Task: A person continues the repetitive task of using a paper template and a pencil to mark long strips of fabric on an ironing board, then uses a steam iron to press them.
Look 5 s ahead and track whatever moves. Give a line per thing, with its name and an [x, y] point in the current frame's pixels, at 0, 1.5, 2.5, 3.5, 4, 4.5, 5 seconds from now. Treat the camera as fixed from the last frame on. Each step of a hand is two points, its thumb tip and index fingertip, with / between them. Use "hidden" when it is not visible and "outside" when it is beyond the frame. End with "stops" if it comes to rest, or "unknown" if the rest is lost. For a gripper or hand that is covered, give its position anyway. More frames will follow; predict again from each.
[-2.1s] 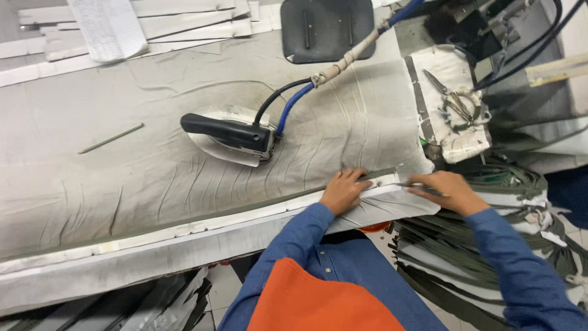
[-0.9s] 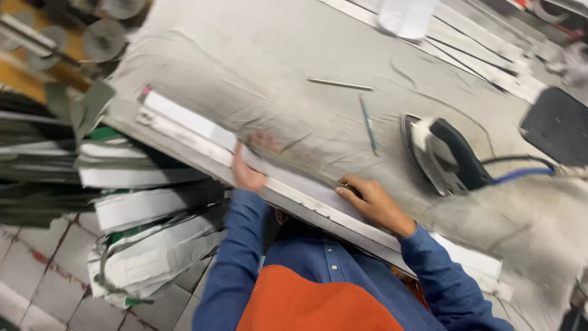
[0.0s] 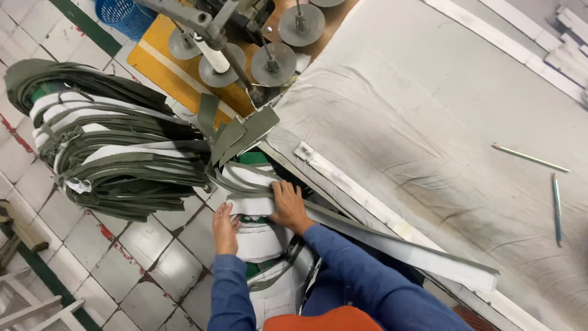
light blue pencil: [557, 210] [557, 210] [557, 210] outside [535, 297] [539, 308] outside
long white paper template with marks: [432, 248] [432, 248] [432, 248] [432, 248] [480, 230] [501, 212] [501, 212]
long white and olive fabric strip: [345, 225] [336, 211] [273, 196] [273, 196] [273, 196] [273, 196] hidden
long white and olive fabric strip: hidden hidden hidden [274, 239] [279, 242] [284, 259] [423, 221]
left hand: [232, 208]/[224, 209] [231, 208]/[232, 180] [405, 233]/[370, 198] [314, 271]/[286, 246] [286, 246]/[273, 260] [236, 330]/[208, 281] [434, 209]/[414, 151]
right hand: [271, 219]/[272, 189] [258, 211]/[246, 178] outside outside [546, 279]/[552, 269] [525, 288]/[518, 268] outside

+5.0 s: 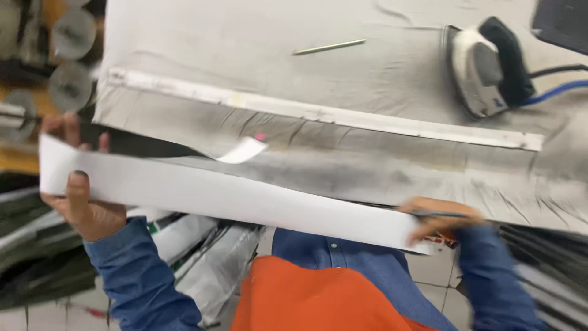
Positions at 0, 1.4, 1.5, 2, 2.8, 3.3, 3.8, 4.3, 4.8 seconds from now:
light blue pencil: [443, 215] [540, 199] [536, 202] [441, 157] [436, 152] [449, 202] [570, 198] [529, 205] [531, 208]
long white paper template with marks: [322, 114] [322, 114] [322, 114] [319, 117] [332, 116] [344, 157] [372, 160] [385, 160] [393, 159]
long white and olive fabric strip: [156, 182] [342, 160] [338, 160] [339, 162] [339, 162] [339, 162] [339, 172] [331, 173] [331, 173]
left hand: [91, 179]/[67, 136] [147, 137]/[133, 146] [157, 133]/[136, 143] [277, 136]/[267, 102] [296, 126]/[301, 109] [312, 173]/[323, 158] [320, 171]/[334, 162] [331, 173]/[345, 163] [341, 174]/[354, 162]
right hand: [403, 246]/[397, 239] [546, 195]/[547, 180] [544, 195]/[547, 180] [441, 147]/[435, 136] [440, 141]/[435, 135] [453, 193]/[448, 177] [565, 185]/[568, 191] [534, 196]/[535, 186] [540, 199]/[544, 187]

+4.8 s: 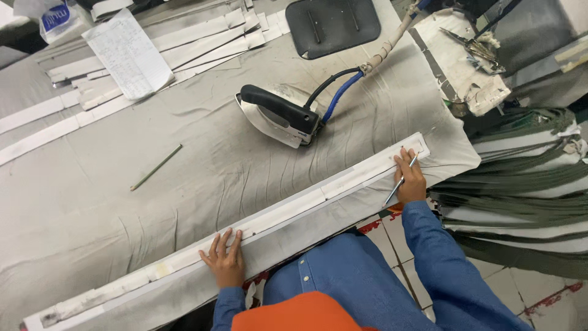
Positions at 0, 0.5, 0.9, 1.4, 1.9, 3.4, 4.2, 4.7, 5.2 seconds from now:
light blue pencil: [401, 180] [404, 177] [303, 204] [228, 254] [240, 247] [67, 317] [165, 286] [221, 272] [261, 266]
long white paper template with marks: [253, 226] [245, 230] [241, 232] [236, 237] [244, 233] stops
long white and olive fabric strip: [253, 235] [253, 235] [253, 235] [260, 230] [264, 232] [240, 243] stops
left hand: [237, 250]/[238, 237] [231, 244]/[194, 253] [146, 292]/[135, 294] [81, 326]/[76, 327] outside outside/[44, 327] [129, 298]/[127, 285] [162, 283]/[161, 272] [209, 262]/[214, 249]
right hand: [400, 170]/[395, 160] [403, 168]/[398, 159] [301, 199]/[295, 196] [220, 250]/[209, 249] [233, 242]/[221, 242] outside/[48, 330] [141, 294]/[145, 290] [193, 270]/[194, 267] [232, 258]/[232, 257]

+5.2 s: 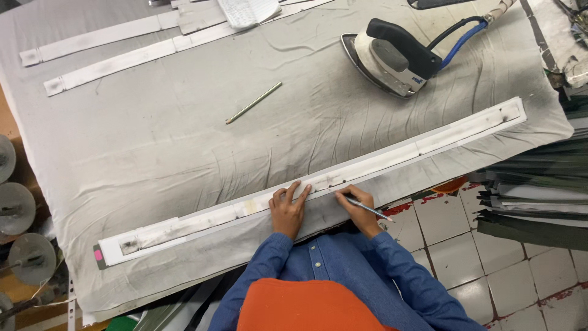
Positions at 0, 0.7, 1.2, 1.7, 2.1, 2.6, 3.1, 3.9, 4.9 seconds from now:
light blue pencil: [366, 208] [440, 192] [462, 172] [561, 127] [566, 122] [550, 140] [555, 120] [565, 122] [441, 55]
left hand: [303, 202]/[311, 190] [342, 193]/[346, 182] [399, 169]/[408, 156] [408, 170]/[416, 154] [453, 149]/[464, 133] [507, 128]/[517, 116] [503, 128]/[510, 119] [520, 127]/[531, 113] [508, 126]/[511, 123]
right hand: [334, 198]/[334, 198] [410, 177]/[408, 176] [434, 162]/[434, 161] [551, 110]/[547, 111] [550, 102]/[545, 99] [523, 128]/[523, 127] [529, 107]/[527, 105] [537, 112]/[534, 112] [434, 47]/[435, 18]

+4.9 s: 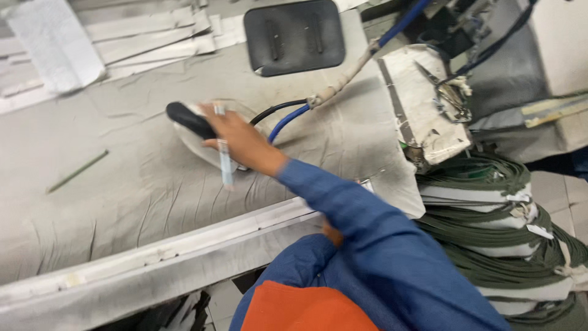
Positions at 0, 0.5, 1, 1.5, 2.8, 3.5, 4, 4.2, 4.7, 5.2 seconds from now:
steam iron with black handle: [210, 133] [259, 171] [388, 169] [373, 173] [244, 209] [162, 237] [60, 265] [29, 274] outside outside
light blue pencil: [224, 149] [240, 191] [400, 186] [385, 192] [222, 243] [114, 281] outside outside outside outside
left hand: [347, 204]/[348, 202] [342, 200]/[344, 193] [347, 200]/[353, 191] [318, 217]/[319, 200] [193, 250]/[196, 240] [104, 282]/[106, 270] outside/[0, 302] outside outside outside
right hand: [216, 140]/[209, 112] [223, 198]/[227, 176] [373, 190]/[378, 172] [359, 202]/[360, 182] [201, 256]/[207, 235] [90, 292]/[107, 267] outside outside outside outside

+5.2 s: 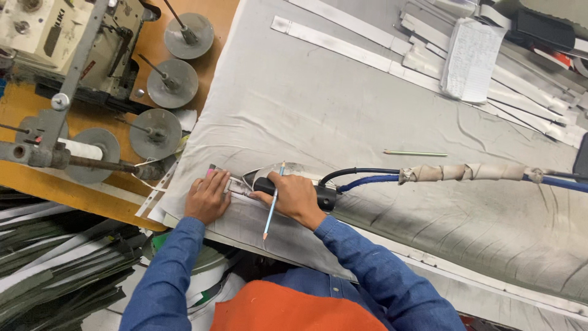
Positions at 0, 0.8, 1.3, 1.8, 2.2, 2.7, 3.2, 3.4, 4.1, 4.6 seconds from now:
steam iron with black handle: [288, 188] [320, 187] [517, 225] [534, 231] stops
light blue pencil: [274, 201] [306, 196] [546, 236] [322, 233] [259, 216] [328, 243] [415, 277] [465, 293] [528, 318] outside
left hand: [230, 196]/[233, 177] [270, 238]/[274, 233] [359, 242]/[370, 237] [239, 189]/[245, 191] [237, 189]/[241, 193] [293, 225]/[302, 222] [369, 254]/[380, 250] [408, 267]/[418, 263] [460, 283]/[476, 280] [563, 319]/[581, 317]
right hand: [255, 199]/[272, 187] [297, 191]/[311, 184] [534, 214]/[539, 207] [308, 228]/[307, 218] [251, 219]/[252, 214] [321, 245]/[317, 234] [411, 278]/[405, 268] [455, 294]/[450, 283] [522, 319]/[518, 311] outside

